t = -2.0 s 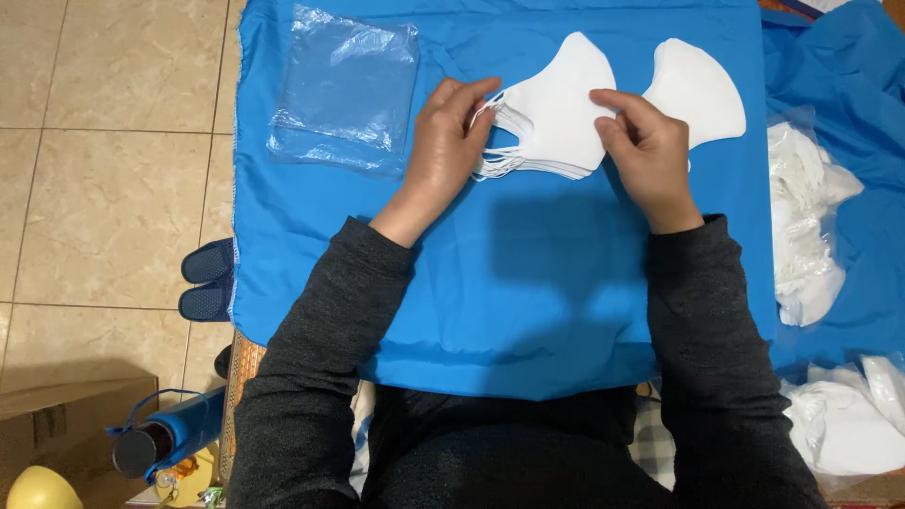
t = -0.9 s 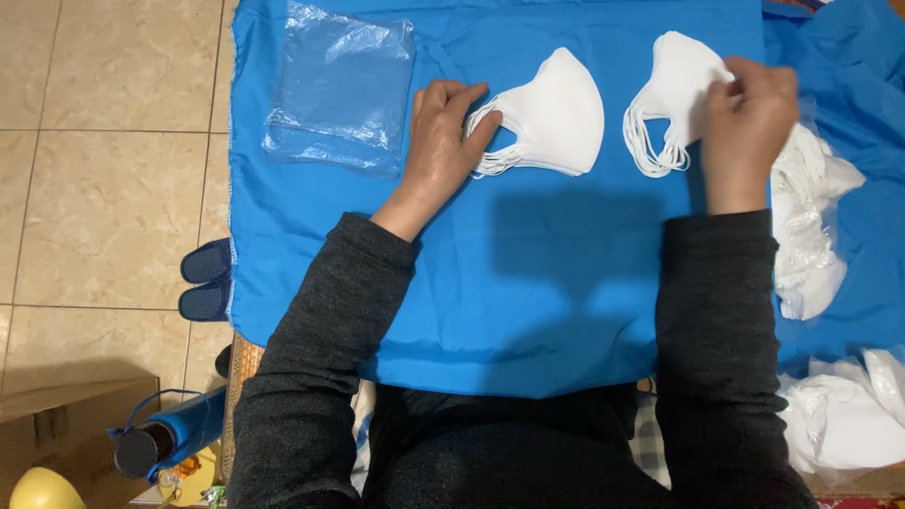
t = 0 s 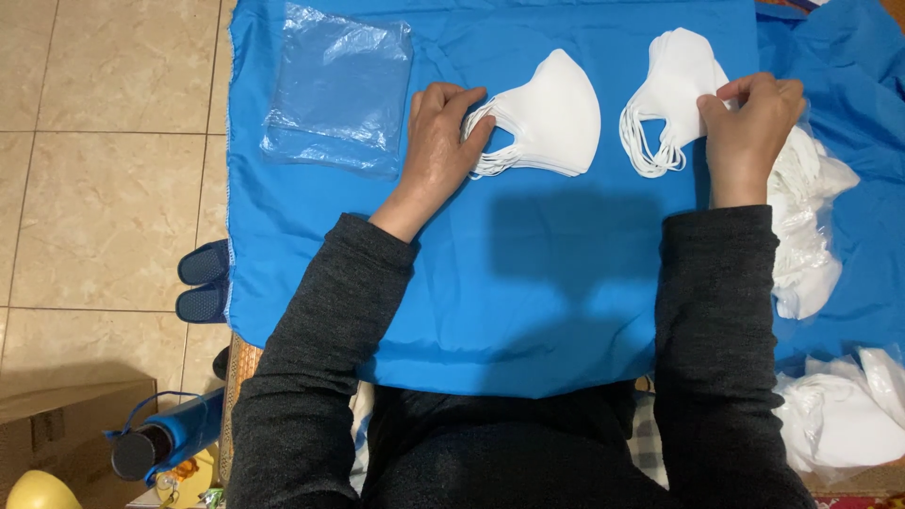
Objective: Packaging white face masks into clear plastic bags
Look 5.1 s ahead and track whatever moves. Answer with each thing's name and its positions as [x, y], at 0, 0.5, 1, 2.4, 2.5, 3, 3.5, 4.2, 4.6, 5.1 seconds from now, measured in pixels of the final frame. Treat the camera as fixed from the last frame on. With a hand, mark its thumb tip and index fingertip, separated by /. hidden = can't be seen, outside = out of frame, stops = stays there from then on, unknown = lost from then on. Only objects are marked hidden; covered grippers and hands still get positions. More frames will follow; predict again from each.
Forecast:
white face mask: [684, 85] [684, 73] [573, 92] [547, 112] [549, 113] [550, 109] [550, 109] [550, 109] [550, 109] hidden
white face mask: hidden hidden [687, 83] [687, 83] [687, 83] [687, 83] [682, 87] [693, 77] [624, 85] [572, 91]
left hand: [488, 118]/[483, 90] [501, 115]/[489, 78] [521, 128]/[513, 62] [480, 128]/[485, 95] [484, 129]/[485, 95] [492, 110]/[479, 85] [487, 106]/[477, 85] [486, 109]/[475, 83] [530, 139]/[519, 65] [493, 107]/[488, 53]
right hand: [704, 102]/[723, 95] [711, 88]/[729, 79] [615, 102]/[611, 79] [596, 121]/[579, 102] [599, 122]/[582, 102] [719, 99]/[724, 74] [707, 106]/[722, 92] [725, 95]/[730, 88] [643, 106]/[672, 74] [608, 106]/[608, 80]

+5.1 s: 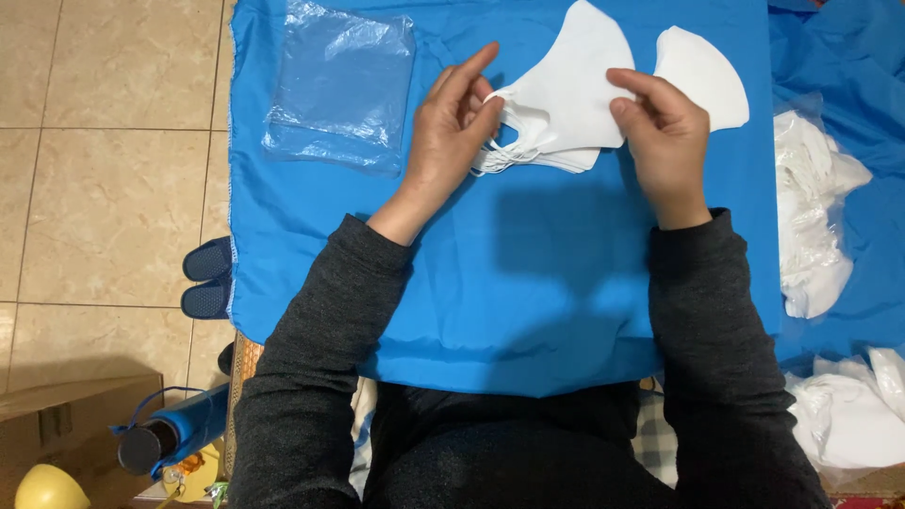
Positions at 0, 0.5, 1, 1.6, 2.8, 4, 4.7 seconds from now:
white face mask: [578, 85] [564, 100] [556, 108] [558, 107] [558, 107] [558, 107] hidden
white face mask: [700, 76] [700, 76] [700, 76] [700, 76] [690, 81] [704, 65] [605, 90]
left hand: [497, 102]/[492, 46] [488, 103]/[491, 66] [488, 126]/[487, 85] [501, 122]/[489, 88] [500, 114]/[487, 83] [501, 117]/[486, 83] [538, 136]/[529, 58]
right hand: [615, 100]/[615, 73] [598, 116]/[590, 95] [590, 128]/[583, 103] [624, 107]/[619, 90] [713, 98]/[732, 79] [730, 83]/[750, 68] [648, 97]/[648, 63]

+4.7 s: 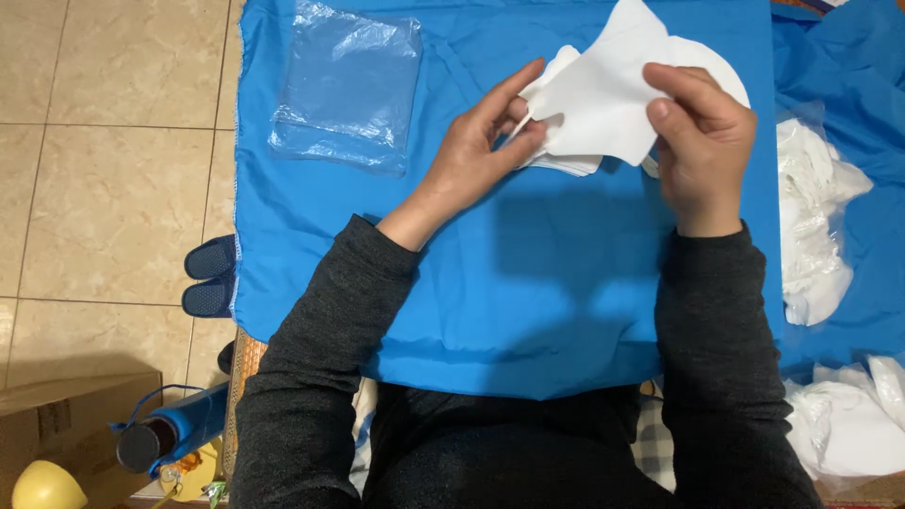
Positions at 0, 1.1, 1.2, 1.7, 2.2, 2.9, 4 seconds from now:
white face mask: [611, 93] [563, 108] stops
white face mask: [708, 64] [708, 64] [708, 64] [708, 64] [708, 64] [697, 88] [696, 86]
left hand: [544, 138]/[536, 61] [491, 115]/[495, 79] [489, 118]/[494, 82] [485, 128]/[497, 96] [504, 121]/[491, 90] stops
right hand: [653, 101]/[654, 68] [601, 115]/[596, 89] [598, 117]/[593, 92] [597, 118]/[589, 97] [701, 82]/[709, 59] [706, 103]/[735, 88] [726, 104]/[735, 102]

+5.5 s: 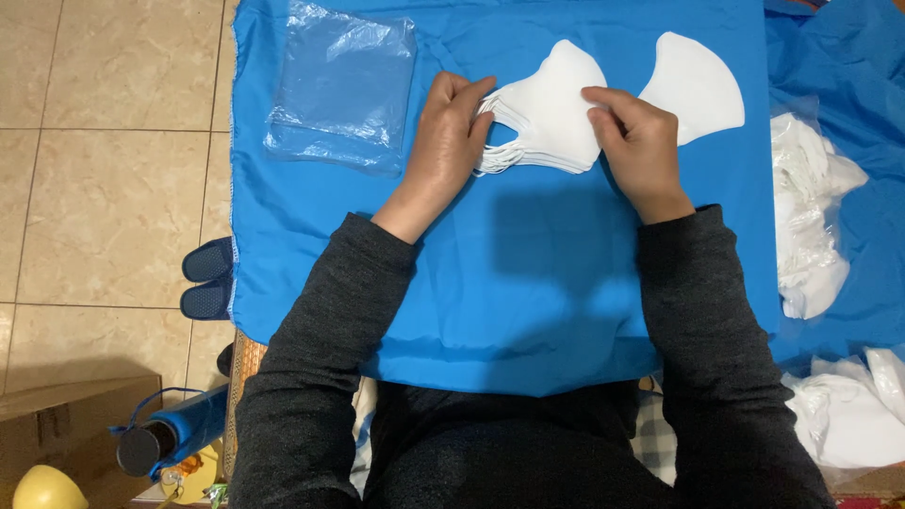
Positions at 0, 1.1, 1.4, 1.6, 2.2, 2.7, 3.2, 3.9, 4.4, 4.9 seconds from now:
white face mask: [694, 86] [694, 86] [687, 85] [687, 85] [689, 80] [682, 60] [600, 82] [567, 96] [555, 104] [552, 106]
left hand: [487, 113]/[490, 75] [499, 114]/[481, 80] [499, 113]/[481, 80] [498, 113]/[481, 80] [498, 114]/[481, 80] [517, 113]/[495, 48] [517, 117]/[513, 56] [486, 106]/[488, 69] [488, 121]/[482, 82] [494, 126]/[482, 85]
right hand: [596, 110]/[586, 90] [710, 85]/[733, 52] [708, 102]/[740, 69] [706, 100]/[739, 69] [719, 98]/[733, 74] [731, 57]/[733, 57] [646, 82]/[646, 66] [601, 100]/[606, 66] [592, 112]/[588, 84] [592, 112]/[585, 89]

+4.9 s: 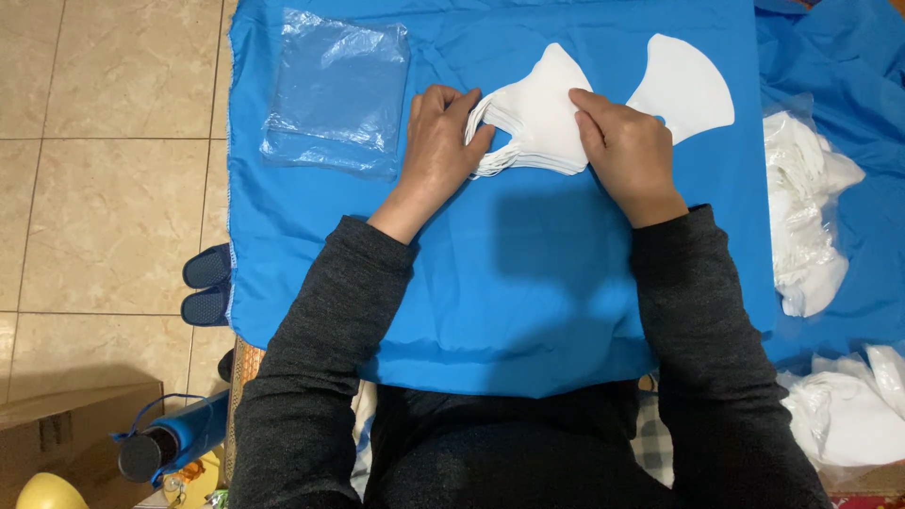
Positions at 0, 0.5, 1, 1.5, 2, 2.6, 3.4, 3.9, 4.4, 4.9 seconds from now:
white face mask: [683, 88] [683, 88] [683, 88] [672, 83] [682, 80] [683, 76] [586, 77] [550, 102] stops
left hand: [488, 128]/[476, 89] [492, 110]/[477, 84] [491, 108]/[478, 84] [492, 111]/[477, 84] [493, 112]/[478, 84] [493, 111]/[478, 82] [500, 106]/[490, 49] [479, 117]/[484, 79] [486, 127]/[480, 85] [492, 125]/[481, 89]
right hand: [585, 113]/[578, 90] [693, 91]/[712, 51] [697, 103]/[717, 72] [701, 100]/[715, 90] [703, 99]/[733, 60] [732, 71]/[730, 60] [626, 85]/[637, 39] [590, 112]/[593, 72] [584, 120]/[576, 95] [605, 104]/[606, 80]

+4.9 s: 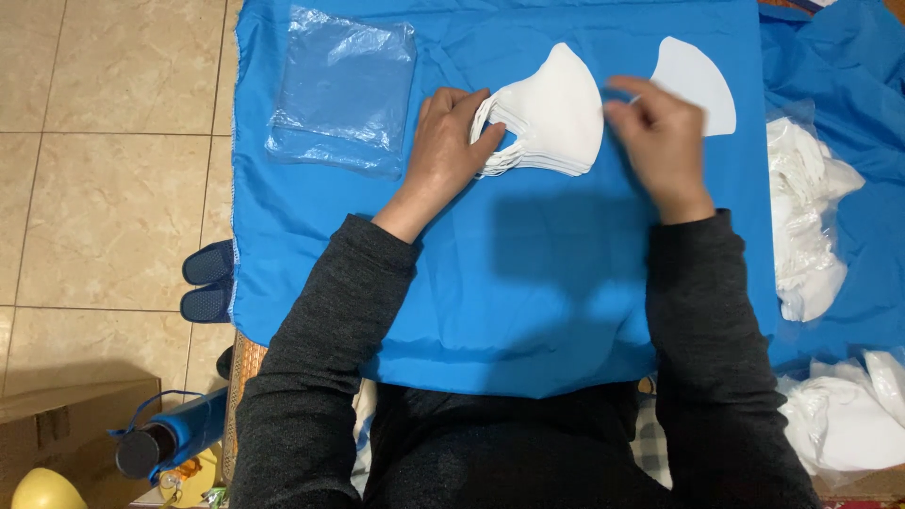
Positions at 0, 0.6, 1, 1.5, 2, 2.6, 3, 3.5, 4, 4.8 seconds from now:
white face mask: [693, 82] [693, 82] [684, 86] [686, 72] [582, 82] [558, 105] [561, 107] hidden hidden hidden
stack of white face masks: [554, 119] [554, 119] [554, 119] [554, 119] [554, 119] [554, 119] [558, 120] [563, 118] [562, 115] [518, 143]
left hand: [496, 125]/[486, 89] [501, 119]/[484, 87] [500, 120]/[484, 87] [516, 118]/[501, 65] [507, 109]/[493, 47] [485, 113]/[485, 72] [504, 111]/[481, 73] [550, 94]/[515, 74] [556, 109]/[531, 89] [485, 145]/[497, 99]
right hand: [609, 106]/[610, 82] [702, 104]/[737, 55] [705, 105]/[724, 80] [711, 76]/[722, 78] [604, 102]/[654, 25] [582, 122]/[588, 85] [596, 111]/[616, 72] [575, 123]/[596, 83] [572, 126]/[595, 82] [537, 155]/[537, 107]

